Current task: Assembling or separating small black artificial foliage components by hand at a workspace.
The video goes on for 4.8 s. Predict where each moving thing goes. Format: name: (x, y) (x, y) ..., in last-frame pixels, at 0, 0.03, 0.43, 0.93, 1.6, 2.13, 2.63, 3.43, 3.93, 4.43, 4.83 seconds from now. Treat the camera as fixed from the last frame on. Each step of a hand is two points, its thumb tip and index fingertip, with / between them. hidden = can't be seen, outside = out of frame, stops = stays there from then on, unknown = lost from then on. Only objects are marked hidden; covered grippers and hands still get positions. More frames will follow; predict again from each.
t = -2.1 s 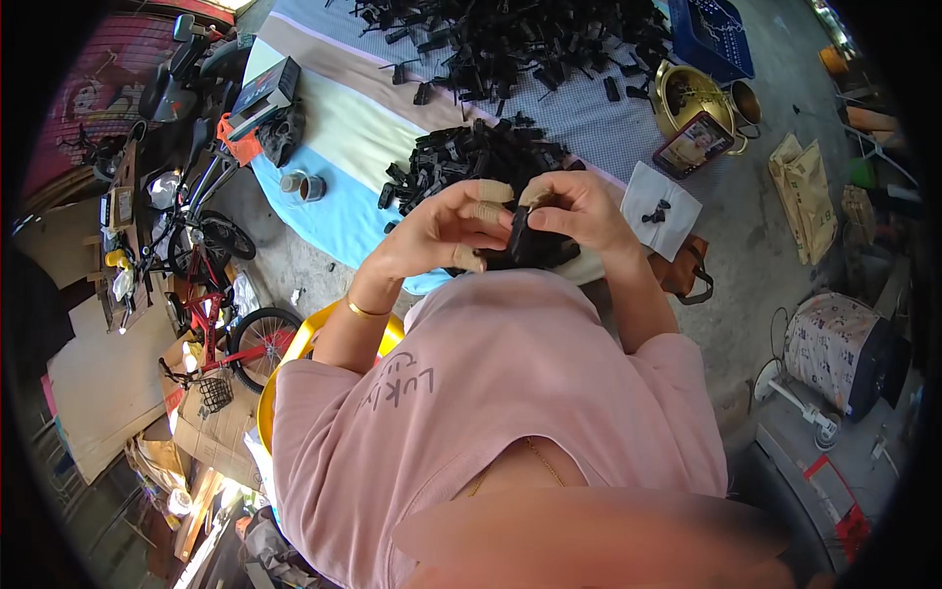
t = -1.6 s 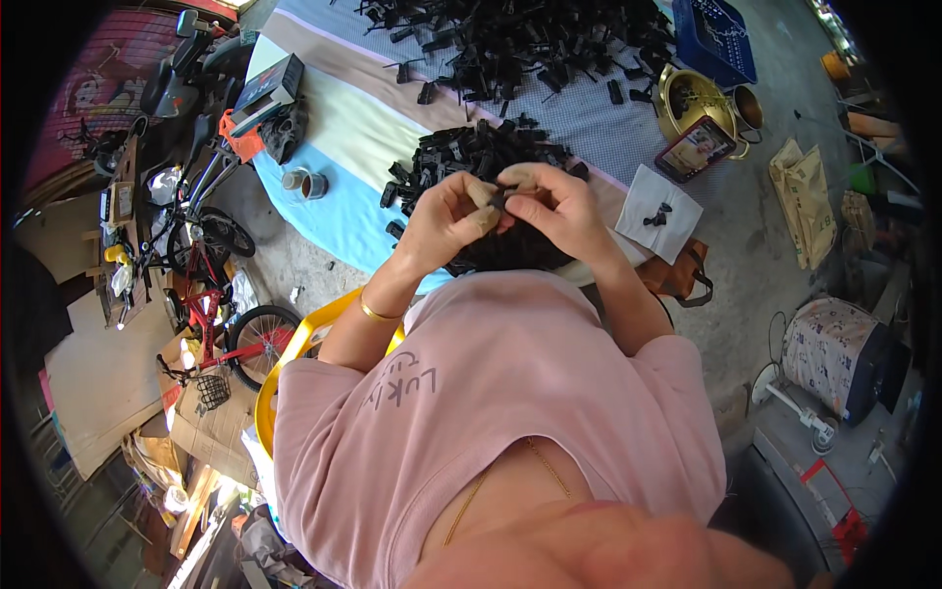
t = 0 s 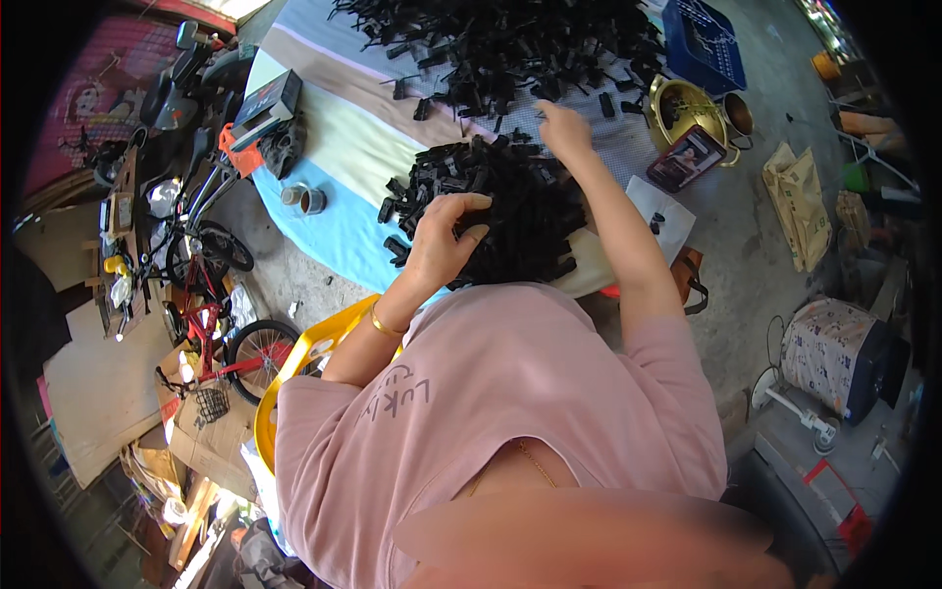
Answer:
small black plastic piece: (542, 93) (542, 93) (540, 115) (487, 188) (482, 186) (482, 196) (512, 201) (505, 227) (497, 191) (493, 194) (480, 186)
left hand: (480, 228)/(483, 203) (478, 228)/(484, 202) (476, 225)/(488, 204) (495, 212)/(490, 161) (494, 200)/(487, 169) (496, 207)/(491, 183) (503, 216)/(495, 161) (500, 248)/(497, 221) (502, 208)/(489, 192) (502, 208)/(495, 188) (491, 199)/(481, 181)
right hand: (549, 118)/(547, 107) (548, 115)/(544, 105) (543, 122)/(545, 116) (496, 208)/(498, 203) (508, 193)/(496, 183) (502, 200)/(493, 202) (510, 208)/(515, 183) (512, 227)/(510, 212) (529, 195)/(521, 190) (514, 201)/(506, 202) (515, 180)/(511, 177)

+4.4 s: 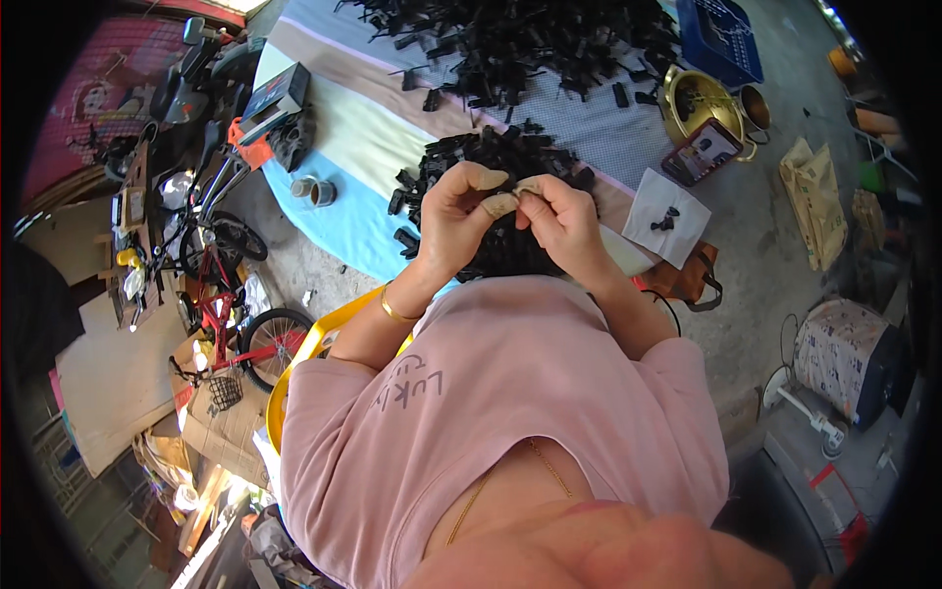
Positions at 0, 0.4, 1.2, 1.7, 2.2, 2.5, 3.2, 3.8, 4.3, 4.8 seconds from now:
small black plastic piece: hidden hidden (502, 93) (518, 121) (509, 187) (506, 208) (509, 202) (504, 188) (501, 192) (484, 190)
left hand: (511, 201)/(503, 181) (501, 192)/(491, 173) (505, 220)/(505, 197) (479, 188)/(467, 145) (502, 217)/(506, 179) (496, 224)/(502, 200) (507, 218)/(503, 201) (508, 200)/(503, 168) (502, 205)/(495, 188) (475, 182)/(485, 157)
right hand: (522, 195)/(515, 195) (526, 172)/(521, 169) (499, 101)/(506, 85) (534, 113)/(540, 106) (520, 186)/(519, 164) (513, 204)/(510, 186) (523, 197)/(515, 186) (528, 195)/(519, 193) (516, 199)/(509, 203) (526, 218)/(529, 201)

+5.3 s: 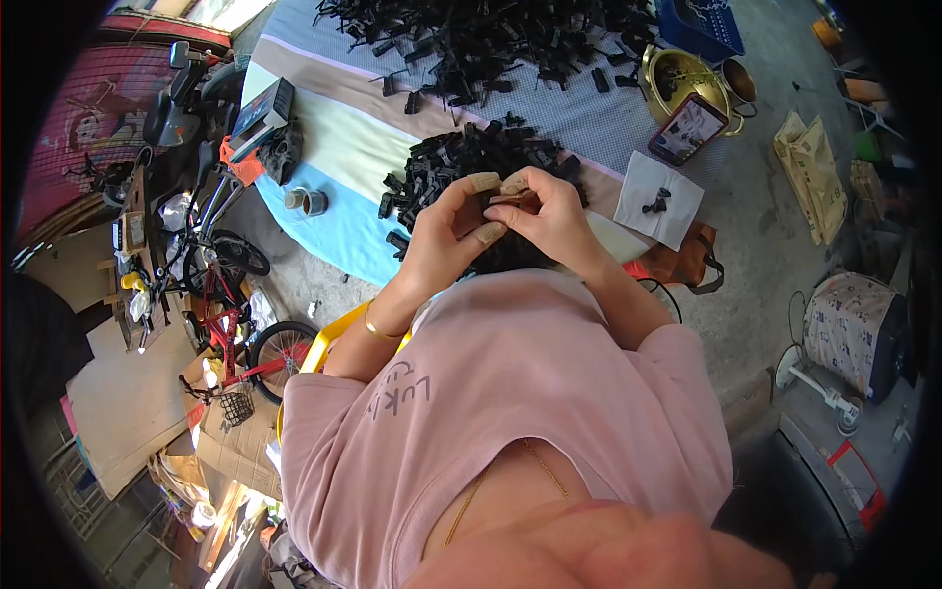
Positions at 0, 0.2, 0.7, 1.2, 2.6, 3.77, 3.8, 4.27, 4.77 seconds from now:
small black plastic piece: (503, 199) (482, 197) (478, 190) (474, 189) hidden hidden hidden hidden hidden
small black plastic piece: (500, 85) (500, 85) (500, 85) (500, 85) (545, 90) (446, 179) (442, 177) (462, 190) (472, 188)
left hand: (498, 224)/(496, 181) (492, 218)/(489, 182) (491, 203)/(484, 177) (476, 201)/(471, 177) (461, 206)/(460, 166) (457, 197)/(448, 156) (453, 194)/(445, 155) (472, 205)/(467, 175) (486, 201)/(479, 170)
right hand: (492, 213)/(500, 196) (497, 196)/(492, 194) (501, 197)/(490, 197) (497, 195)/(489, 199) (534, 94)/(548, 91) (474, 213)/(475, 197) (474, 211)/(474, 196) (483, 199)/(477, 191) (498, 194)/(486, 190)

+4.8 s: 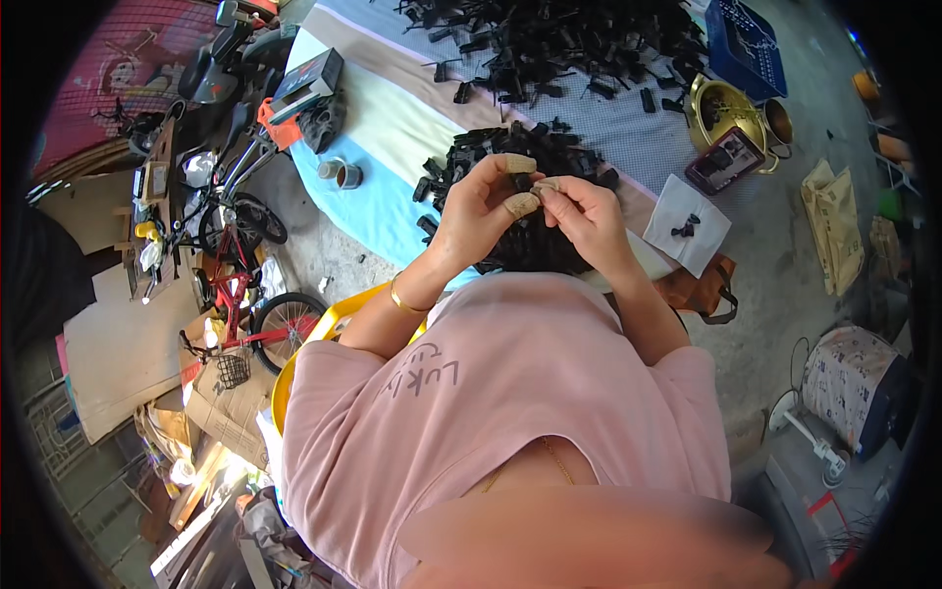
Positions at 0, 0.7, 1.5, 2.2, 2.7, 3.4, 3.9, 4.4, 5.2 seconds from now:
small black plastic piece: (523, 183) (517, 194) (554, 220) (536, 194) (526, 194) hidden hidden hidden hidden
small black plastic piece: (601, 90) (601, 90) (601, 90) (601, 90) (601, 90) (601, 90) (530, 177) (524, 180) (521, 196)
left hand: (532, 198)/(530, 167) (520, 210)/(523, 191) (519, 253)/(528, 191) (532, 198)/(526, 183) (525, 205)/(524, 188) (517, 208)/(519, 175) (515, 158)/(544, 162) (536, 200)/(534, 164) (528, 203)/(527, 187)
right hand: (545, 193)/(533, 187) (529, 201)/(523, 210) (555, 223)/(558, 208) (556, 193)/(549, 191) (536, 200)/(532, 206) (604, 98)/(615, 93) (560, 179)/(552, 157) (570, 183)/(558, 175) (537, 198)/(526, 199)

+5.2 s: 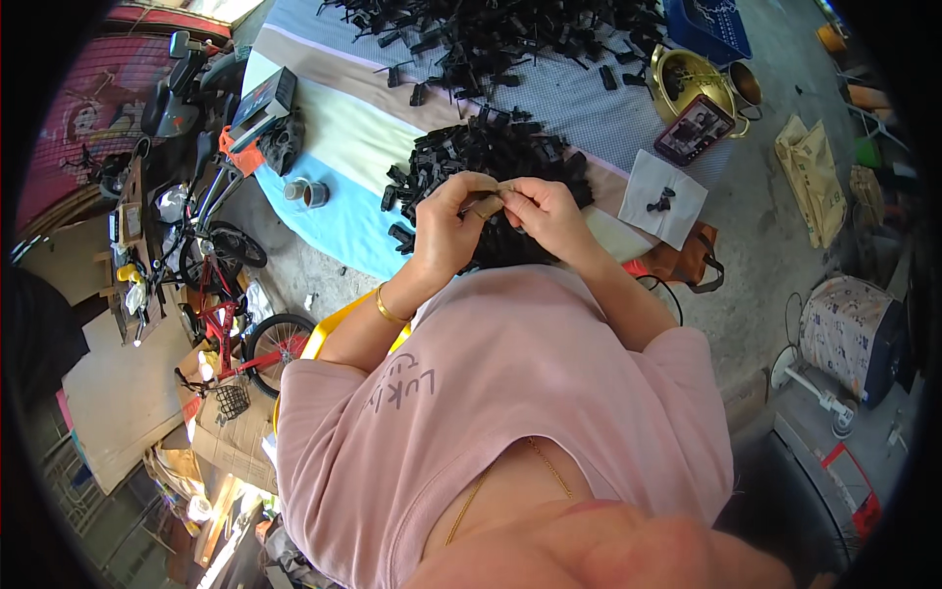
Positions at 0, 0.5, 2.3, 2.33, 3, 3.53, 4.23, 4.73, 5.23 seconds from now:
small black plastic piece: hidden hidden hidden hidden (603, 74) (561, 98) (548, 105) stops
small black plastic piece: (633, 80) (633, 80) (633, 80) (633, 80) (633, 80) (633, 80) (626, 53) (511, 180) (437, 197)
left hand: (494, 200)/(491, 184) (489, 196)/(498, 180) (503, 201)/(499, 177) (501, 200)/(498, 178) (474, 199)/(477, 162) (477, 205)/(477, 164) (475, 212)/(474, 171) (459, 179)/(506, 176) (479, 194)/(470, 153)
right hand: (503, 194)/(492, 196) (512, 194)/(509, 190) (517, 189)/(512, 194) (514, 189)/(510, 195) (596, 84)/(603, 79) (563, 104)/(569, 95) (604, 72)/(612, 70) (510, 202)/(507, 201) (530, 168)/(519, 160)

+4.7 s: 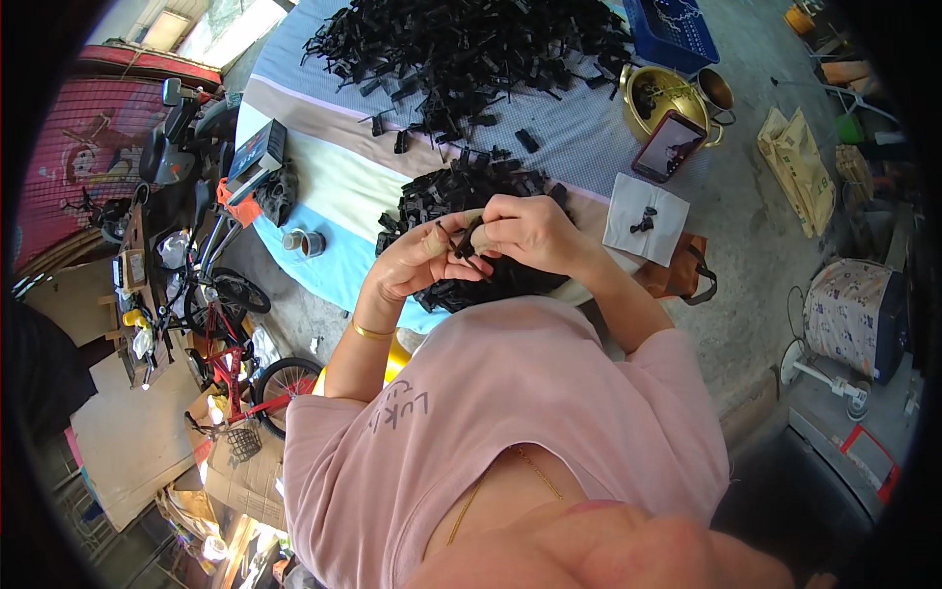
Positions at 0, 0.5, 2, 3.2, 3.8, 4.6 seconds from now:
small black plastic piece: (468, 241) (399, 272) (463, 304) (390, 270) hidden hidden
small black plastic piece: (484, 119) (484, 119) (484, 119) (484, 119) (488, 120) (456, 209)
left hand: (439, 229)/(487, 218) (461, 239)/(450, 200) (481, 306)/(478, 276) (469, 244)/(461, 222) (444, 235)/(438, 214) (461, 227)/(455, 189)
right hand: (491, 244)/(488, 244) (507, 210)/(496, 203) (495, 280)/(491, 264) (479, 204)/(482, 204) (499, 133)/(502, 120) (493, 203)/(486, 201)

